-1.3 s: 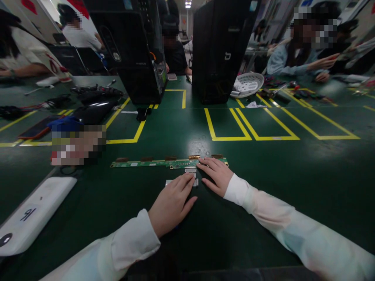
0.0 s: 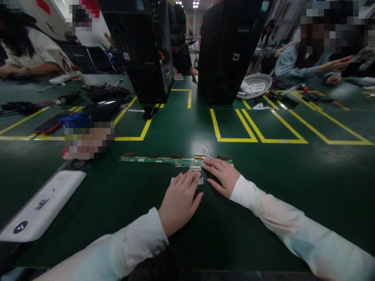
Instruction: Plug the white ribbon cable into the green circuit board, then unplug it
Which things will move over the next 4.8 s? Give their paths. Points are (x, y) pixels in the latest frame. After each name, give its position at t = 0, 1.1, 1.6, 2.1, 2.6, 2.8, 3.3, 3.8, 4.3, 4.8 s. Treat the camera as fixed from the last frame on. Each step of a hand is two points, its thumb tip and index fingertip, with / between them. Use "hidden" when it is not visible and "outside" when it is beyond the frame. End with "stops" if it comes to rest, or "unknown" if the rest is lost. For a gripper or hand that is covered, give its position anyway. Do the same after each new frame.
long green circuit board: (177, 162) (178, 158) (177, 155) (179, 159) (180, 160) (180, 159) (181, 158) (181, 165) (179, 170) (180, 174)
white ribbon cable: (175, 182) (175, 183) (175, 183) (176, 191) (177, 194) (176, 194) (177, 192) (199, 173) (183, 191) (183, 190)
left hand: (201, 192)/(201, 176) (204, 193)/(201, 175) (204, 191)/(202, 174) (207, 197)/(205, 180) (210, 202)/(206, 184) (209, 202)/(207, 185) (211, 200)/(206, 182) (209, 197)/(208, 179) (165, 198)/(164, 181) (151, 201)/(149, 185)
right hand: (208, 179)/(202, 166) (211, 181)/(202, 166) (212, 181)/(201, 166) (212, 181)/(202, 172) (217, 183)/(202, 172) (217, 182)/(202, 172) (217, 182)/(202, 170) (216, 176)/(203, 169) (211, 173)/(201, 167) (199, 187)/(193, 174)

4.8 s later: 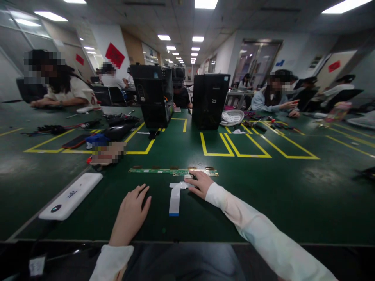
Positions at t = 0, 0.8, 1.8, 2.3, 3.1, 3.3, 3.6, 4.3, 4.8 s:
long green circuit board: (174, 172) (193, 178) (302, 189) (289, 166) (289, 166) (289, 166) (289, 166) (289, 166) (286, 163)
white ribbon cable: (176, 190) (201, 197) (285, 190) (270, 165) (247, 169) (219, 171) (180, 184) (173, 188) (173, 188)
right hand: (189, 189)/(185, 180) (211, 196)/(206, 185) (297, 198)/(298, 195) (283, 171)/(288, 173) (253, 170)/(255, 166) (227, 172)/(226, 166) (190, 184)/(188, 174) (241, 167)/(241, 160) (297, 182)/(302, 181)

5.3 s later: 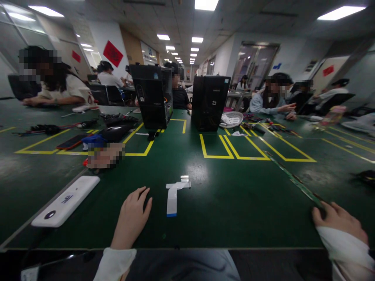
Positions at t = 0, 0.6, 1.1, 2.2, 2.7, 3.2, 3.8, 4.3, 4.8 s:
long green circuit board: (295, 182) (290, 179) (280, 183) (181, 166) (179, 165) (180, 163) (173, 169) stops
white ribbon cable: (173, 191) (173, 191) (173, 191) (173, 191) (173, 191) (186, 179) (175, 186) stops
left hand: (151, 198)/(149, 189) (151, 199)/(149, 189) (151, 199)/(148, 189) (164, 202)/(166, 191) (172, 200)/(176, 190) (190, 184)/(191, 182) (193, 192)/(193, 185) (193, 195)/(195, 184) (198, 198)/(194, 182)
right hand: (315, 206)/(318, 200) (330, 200)/(343, 201) (317, 188)/(317, 191) (198, 174)/(204, 168) (201, 176)/(201, 168) (202, 177)/(200, 169) (201, 181)/(196, 173) stops

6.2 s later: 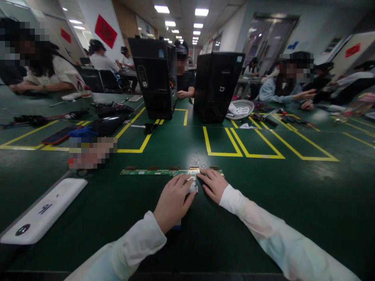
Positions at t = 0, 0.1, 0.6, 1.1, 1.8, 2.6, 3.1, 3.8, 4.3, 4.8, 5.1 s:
long green circuit board: (173, 173) (173, 173) (173, 173) (172, 173) (181, 176) (259, 189) (278, 178) (298, 165) stops
white ribbon cable: (191, 188) (181, 195) (181, 195) (176, 198) (183, 203) (260, 210) (272, 189) (284, 167) (286, 171) (266, 169) (222, 173)
left hand: (195, 191)/(195, 180) (187, 190)/(187, 178) (138, 208)/(135, 195) (140, 204)/(137, 190) stops
right hand: (204, 185)/(196, 175) (203, 185)/(196, 175) (203, 185)/(196, 175) (196, 192)/(189, 180) (208, 203)/(200, 187) (291, 228)/(279, 208) unknown

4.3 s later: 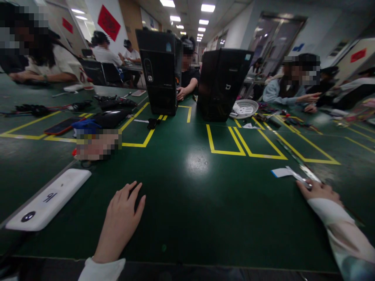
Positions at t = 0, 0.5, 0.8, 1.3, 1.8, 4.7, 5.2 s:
long green circuit board: (301, 165) (301, 165) (301, 165) (301, 165) (301, 165) hidden (244, 163)
white ribbon cable: (288, 172) (269, 169) (226, 171) (169, 205) (165, 208) stops
right hand: (297, 178)/(305, 181) (284, 178)/(284, 172) (243, 175)/(236, 168) (189, 210)/(182, 190) (189, 208)/(182, 186) unknown

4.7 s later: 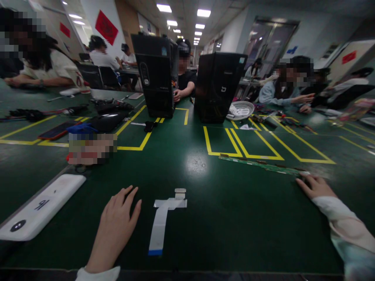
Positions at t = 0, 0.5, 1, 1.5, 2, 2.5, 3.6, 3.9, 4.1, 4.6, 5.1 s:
long green circuit board: hidden (241, 164) (227, 163) (203, 163) (177, 164) (171, 164) stops
white ribbon cable: (162, 212) (162, 212) (162, 212) (162, 212) (162, 212) (162, 212) (173, 201) (184, 184) (189, 180) stops
left hand: (140, 202)/(135, 189) (140, 202)/(136, 188) (140, 202)/(135, 188) (140, 202)/(135, 189) (141, 202)/(136, 188) (140, 202)/(135, 188) (184, 207)/(189, 191) (190, 190)/(192, 180) (192, 188)/(193, 178) stops

